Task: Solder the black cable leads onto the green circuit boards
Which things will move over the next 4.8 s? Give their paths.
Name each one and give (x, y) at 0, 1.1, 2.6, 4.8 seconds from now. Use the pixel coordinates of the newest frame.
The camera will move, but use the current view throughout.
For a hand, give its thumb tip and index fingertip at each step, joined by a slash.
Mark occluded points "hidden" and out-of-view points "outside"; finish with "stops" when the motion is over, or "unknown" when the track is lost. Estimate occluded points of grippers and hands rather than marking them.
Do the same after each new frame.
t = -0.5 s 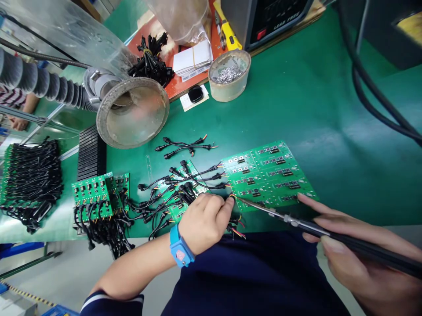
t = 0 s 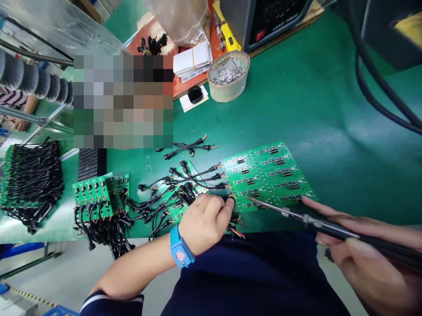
soldering iron: (346, 233) (362, 248) (347, 254) (363, 233)
green circuit board panel: (267, 180) (267, 180) (267, 180) (265, 166)
bunch of black cable leads: (233, 219) (222, 223) (226, 220) (233, 213)
left hand: (230, 209)/(233, 200) (222, 221)/(232, 199) (218, 217)/(229, 200) (239, 207)/(239, 200)
right hand: (328, 232)/(326, 233) (338, 242)/(341, 237) (322, 248)/(322, 238) (330, 228)/(335, 221)

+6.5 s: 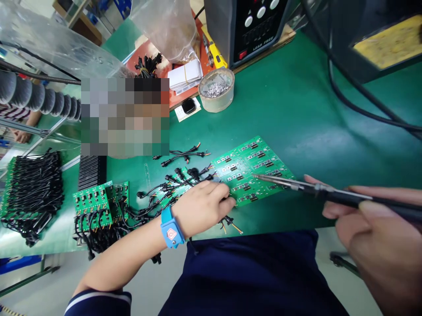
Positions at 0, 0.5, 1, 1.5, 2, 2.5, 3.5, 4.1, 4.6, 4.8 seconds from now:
soldering iron: (356, 200) (353, 207) (362, 213) (347, 211) (340, 211) (337, 208) (339, 206) (337, 206) (334, 206) (334, 207)
bunch of black cable leads: (226, 213) (218, 181) (225, 180) (228, 181) (228, 181) (229, 180) (230, 178) stops
left hand: (236, 202)/(227, 200) (220, 185)/(221, 172) (231, 181)/(234, 173) (234, 180)/(236, 175) (235, 179)/(235, 175) (235, 179)/(235, 175) (241, 178)/(229, 179) (241, 175)/(227, 182) stops
right hand: (343, 196)/(347, 194) (329, 200)/(331, 192) (328, 207)/(335, 199) (315, 204)/(317, 194) (315, 206)/(314, 196) (322, 203)/(309, 197) (320, 201)/(308, 191) (320, 201)/(306, 191) (314, 201)/(300, 195) (313, 203)/(301, 198)

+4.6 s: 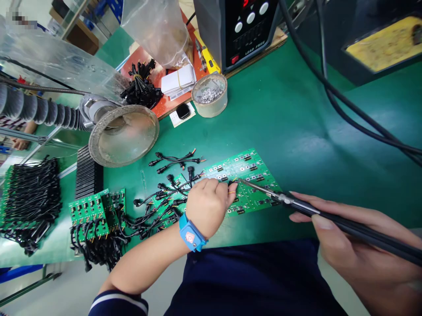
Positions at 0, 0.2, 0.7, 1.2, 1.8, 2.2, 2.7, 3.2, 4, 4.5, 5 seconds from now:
soldering iron: (331, 219) (331, 219) (342, 219) (338, 227) (342, 227) (345, 228) (333, 223) (353, 213) (346, 209) (335, 215) (328, 213)
bunch of black cable leads: (228, 186) (228, 186) (226, 185) (221, 190) (226, 188) (226, 186) (227, 184) (227, 182) (213, 172) (221, 173) (221, 173)
left hand: (238, 186)/(225, 191) (237, 186)/(225, 191) (236, 188)/(230, 184) (231, 186)/(232, 179) (231, 185)/(231, 184) (234, 187)/(232, 187) (232, 186)/(231, 185) (236, 185)/(231, 178) (229, 174)/(226, 169) (229, 177)/(233, 173) (229, 176)/(232, 173)
right hand: (310, 213)/(296, 206) (309, 215)/(297, 208) (328, 215)/(325, 210) (317, 220)/(318, 211) unknown

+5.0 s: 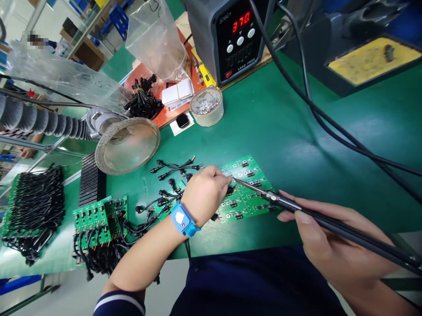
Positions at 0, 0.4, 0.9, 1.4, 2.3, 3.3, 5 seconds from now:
soldering iron: (320, 218) (320, 217) (318, 216) (329, 214) (323, 216) (318, 214) (313, 206)
bunch of black cable leads: (220, 179) (222, 178) (222, 178) (221, 178) (223, 181) (219, 178) (207, 177)
black cable lead with connector: (177, 169) (177, 169) (177, 169) (177, 169) (177, 169) (177, 169) (188, 164)
black cable lead with connector: (179, 166) (179, 166) (179, 166) (179, 166) (179, 166) (179, 166) (189, 167)
left hand: (227, 183)/(231, 180) (228, 180)/(229, 182) (226, 181)/(228, 182) (227, 181)/(230, 178) (228, 181)/(230, 183) (230, 184)/(231, 179) (185, 170)/(192, 157)
right hand: (294, 211)/(289, 198) (292, 210)/(294, 197) (294, 208)/(294, 197) (308, 209)/(310, 199) (298, 211)/(301, 198) (289, 207)/(293, 193) (304, 206)/(302, 196)

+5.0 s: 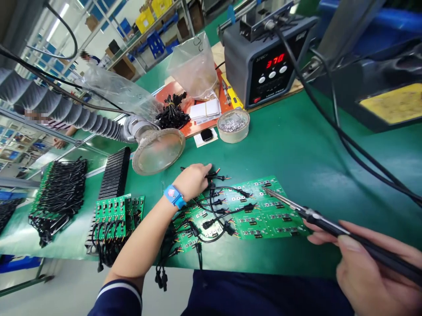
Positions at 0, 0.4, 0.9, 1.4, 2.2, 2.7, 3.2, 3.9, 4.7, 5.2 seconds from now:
soldering iron: (346, 236) (354, 239) (368, 242) (355, 232) (343, 231) (339, 227) stops
black cable lead with connector: (210, 175) (206, 160) (210, 179) (213, 179) (217, 179) (217, 179) (217, 179) (217, 173) stops
black cable lead with connector: (211, 177) (204, 164) (197, 179) (199, 178) stops
left hand: (206, 179)/(214, 168) (210, 163)/(213, 161) (234, 185)/(239, 178) (239, 189)/(243, 187) (244, 192)/(242, 191) (243, 192)/(242, 191) (243, 192)/(241, 192) (237, 184)/(244, 184) (236, 182)/(242, 183) (238, 181)/(241, 181)
right hand: (336, 234)/(334, 225) (334, 235)/(337, 223) (339, 231)/(339, 220) (326, 223)/(328, 214) (318, 224)/(321, 212) (315, 219)/(317, 208) (311, 218)/(313, 207) (312, 215)/(312, 204) (314, 216)/(315, 203) (310, 216)/(309, 203)

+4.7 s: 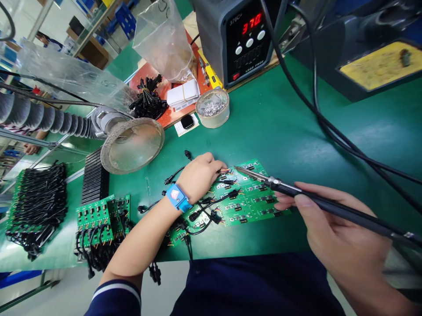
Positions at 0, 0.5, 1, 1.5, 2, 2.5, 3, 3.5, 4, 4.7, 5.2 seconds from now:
soldering iron: (315, 200) (316, 203) (314, 202) (321, 202) (338, 209) (373, 240) (351, 231) (318, 233) (335, 241) (362, 257) (356, 255)
black cable lead with connector: (181, 169) (181, 169) (181, 169) (181, 169) (228, 194) (233, 203) (221, 206) (227, 217) (223, 214) (234, 212) (236, 212)
left hand: (218, 170)/(225, 170) (220, 169)/(224, 168) (219, 169)/(222, 169) (221, 168)/(221, 169) (237, 202)/(239, 183) (244, 212)/(246, 202) (245, 202)/(248, 191) (252, 214)/(254, 203) (249, 213)/(244, 201) (245, 210)/(245, 207) (245, 210)/(244, 206)
right hand: (293, 198)/(293, 184) (289, 198)/(288, 184) (289, 197)/(288, 183) (296, 197)/(297, 184) (311, 205)/(312, 191) (349, 231)/(353, 227) (308, 219)/(317, 201) (267, 210)/(275, 195) (295, 229)/(298, 225) (335, 248)/(343, 249) (330, 246)/(340, 243)

